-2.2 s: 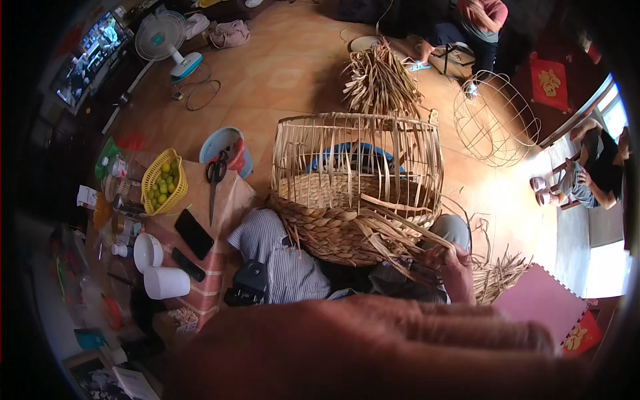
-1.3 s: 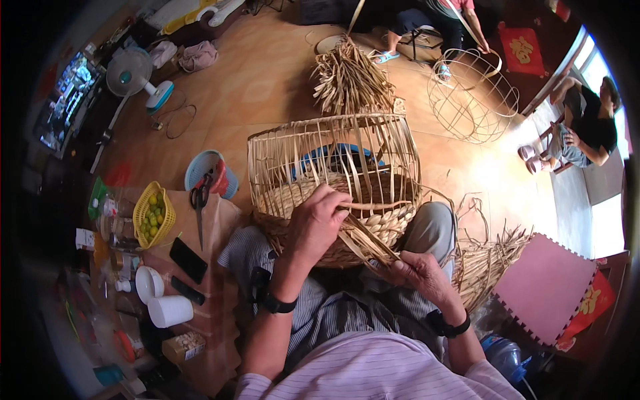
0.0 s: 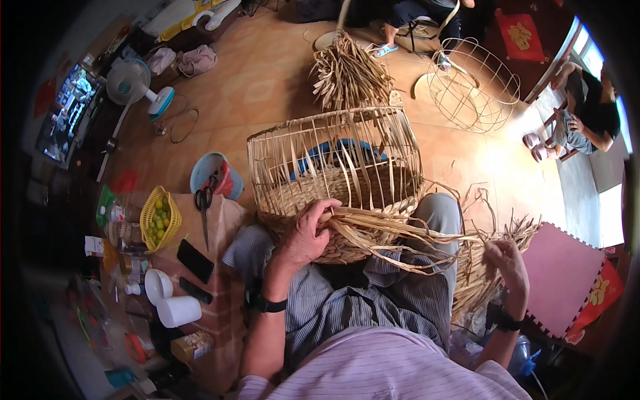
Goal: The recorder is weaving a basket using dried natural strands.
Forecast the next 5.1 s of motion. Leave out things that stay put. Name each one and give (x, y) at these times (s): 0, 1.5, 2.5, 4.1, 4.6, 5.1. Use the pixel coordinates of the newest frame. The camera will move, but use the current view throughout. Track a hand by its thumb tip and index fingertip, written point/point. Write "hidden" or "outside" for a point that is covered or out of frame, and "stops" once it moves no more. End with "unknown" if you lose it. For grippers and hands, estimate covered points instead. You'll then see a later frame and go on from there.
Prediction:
bunch of dried weaving strands: (385, 232) (381, 231) (376, 213) (360, 175) (355, 191) (375, 214)
left hand: (325, 229)/(336, 204) (333, 232)/(337, 213) (338, 214)/(329, 211) (353, 229)/(340, 214) (362, 219)/(347, 214) (355, 209)/(345, 212)
right hand: (487, 242)/(485, 262) (358, 262)/(359, 278) (419, 250)/(403, 236) (354, 198)/(354, 194) (358, 205)/(355, 179) (378, 224)/(382, 214)

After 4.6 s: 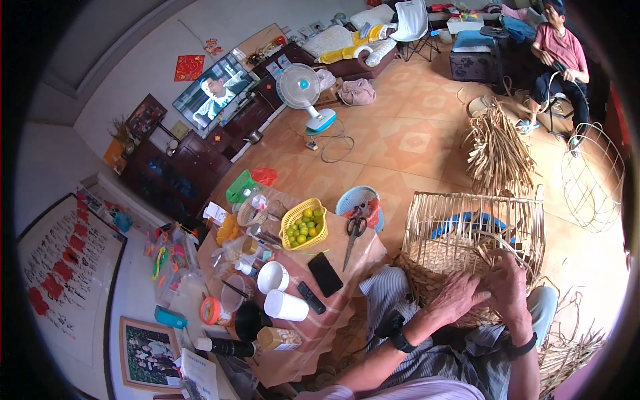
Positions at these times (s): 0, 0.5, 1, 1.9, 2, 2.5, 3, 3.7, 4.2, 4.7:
partly woven straw basket: (473, 252) (474, 253) (474, 254) (471, 253) (470, 255) (469, 252) (484, 250) (482, 249) (487, 251) (493, 249)
bunch of dried weaving strands: (490, 265) (496, 290) (493, 299) (495, 306) (493, 307) (497, 305) (500, 308) (493, 296) (495, 307) (495, 313)
left hand: (486, 291)/(475, 283) (483, 280)/(473, 281) (486, 282)/(475, 284) (485, 279)/(472, 284) (485, 279)/(472, 284) (467, 279)/(470, 276) (460, 284)/(471, 272) (467, 287)/(475, 273) (466, 288)/(476, 277) (457, 270)/(458, 267)
right hand: (488, 278)/(494, 255) (495, 299)/(501, 291) (495, 292)/(491, 300) (544, 297)/(536, 305) (523, 312)/(518, 323) (574, 305)/(570, 303) (538, 319)/(537, 321) (488, 294)/(496, 288) (504, 299)/(507, 294) (557, 366)/(557, 367)

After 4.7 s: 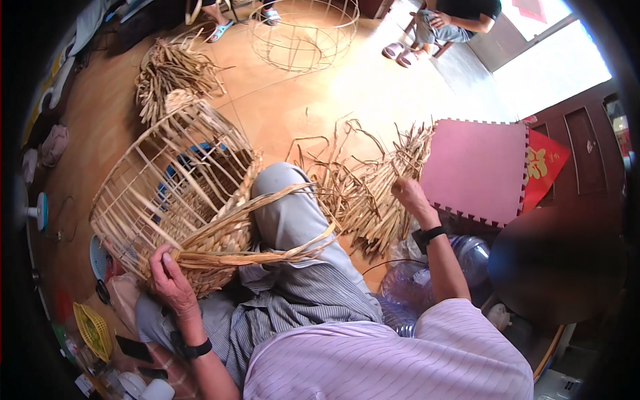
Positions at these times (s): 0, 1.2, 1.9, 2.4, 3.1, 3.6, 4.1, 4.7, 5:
partly woven straw basket: (178, 198) (182, 190) (174, 204) (159, 213) (162, 225) (163, 222) (162, 221) (161, 217) (161, 214)
bunch of dried weaving strands: (245, 240) (238, 249) (239, 241) (218, 245) (236, 216) (240, 222) (230, 232) (219, 245) (218, 239)
single dried strand: hidden (339, 229) (429, 152) (195, 235) hidden hidden hidden hidden hidden
left hand: (164, 256)/(166, 249) (159, 264)/(157, 254) (155, 272)/(150, 258) (184, 253)/(174, 243) (180, 246)/(172, 222) (182, 247)/(173, 220) (184, 249)/(180, 239) (178, 249)/(175, 228) (183, 249)/(184, 231)
right hand: (390, 190)/(392, 190) (342, 225)/(338, 220) (438, 157)/(433, 146) (210, 235)/(211, 225) (197, 239)/(194, 224) (191, 242)/(185, 222) (196, 244)/(201, 229) (217, 249)/(215, 228) (220, 257)/(216, 245)

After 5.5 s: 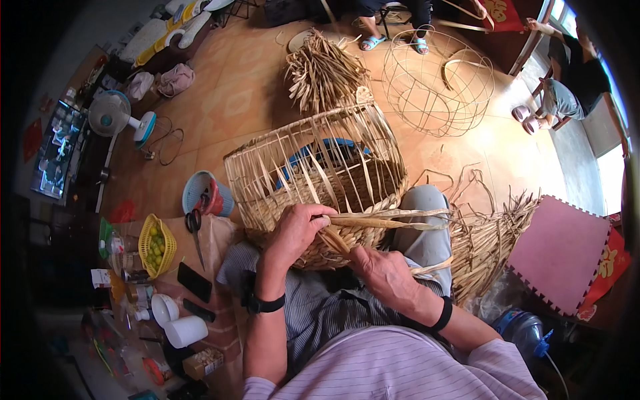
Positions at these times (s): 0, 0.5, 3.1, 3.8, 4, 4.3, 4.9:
bunch of dried weaving strands: (360, 230) (364, 228) (375, 189) (370, 179) (364, 176) (346, 176) (349, 207)
left hand: (327, 222)/(330, 212) (327, 222)/(332, 210) (329, 225)/(323, 214) (354, 233)/(331, 204) (354, 229)/(340, 212) (344, 224)/(338, 208) (355, 230)/(341, 203)
right hand: (354, 265)/(361, 260) (336, 234)/(345, 216) (331, 203)/(333, 206) (337, 199)/(338, 195) (345, 199)/(351, 196) (340, 198)/(340, 188) (356, 204)/(354, 182)

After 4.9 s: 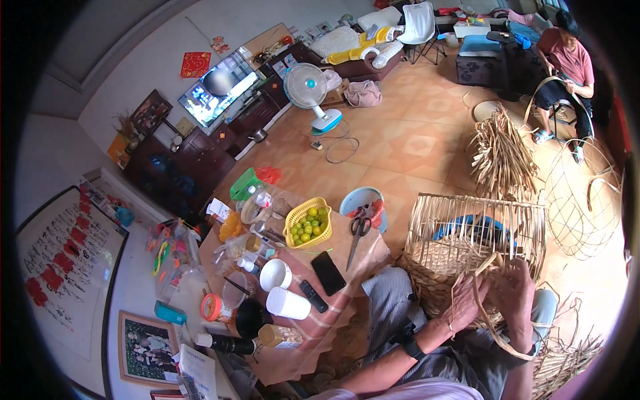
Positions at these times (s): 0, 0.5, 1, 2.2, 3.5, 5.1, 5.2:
bunch of dried weaving strands: (492, 282) (498, 287) (504, 282) (488, 288) (489, 302) (494, 310) (494, 311)
left hand: (484, 303)/(488, 276) (494, 288)/(485, 288) (495, 283)/(484, 288) (477, 292)/(462, 302) (468, 294)/(480, 285) (468, 288)/(477, 282) (469, 288)/(478, 282)
right hand: (499, 282)/(507, 264) (504, 300)/(514, 292) (512, 283)/(508, 285) (494, 302)/(492, 295) (490, 306)/(483, 319) (467, 336)/(485, 323) (467, 336)/(485, 325)

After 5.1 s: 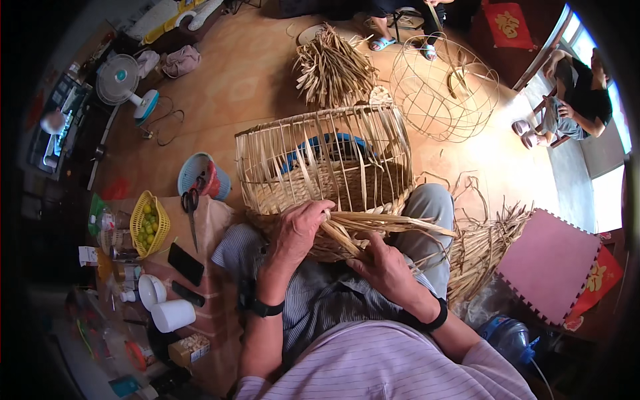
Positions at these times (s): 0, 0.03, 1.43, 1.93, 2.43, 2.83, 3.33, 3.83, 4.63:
bunch of dried weaving strands: (368, 227) (368, 227) (397, 214) (382, 205) (362, 167) (368, 168) (355, 174) (333, 191) (345, 204)
left hand: (323, 216)/(330, 205) (324, 216)/(330, 205) (328, 221)/(323, 212) (326, 220)/(322, 211) (343, 230)/(331, 194) (354, 231)/(338, 213) (340, 221)/(337, 211) (345, 226)/(346, 208) (299, 224)/(301, 208)
right hand: (352, 264)/(365, 242) (352, 264)/(366, 245) (576, 210)/(582, 215) (330, 220)/(334, 211) (337, 179)/(335, 176) (344, 196)/(347, 195) (346, 202)/(348, 195) (353, 207)/(351, 182) (364, 198)/(365, 190)

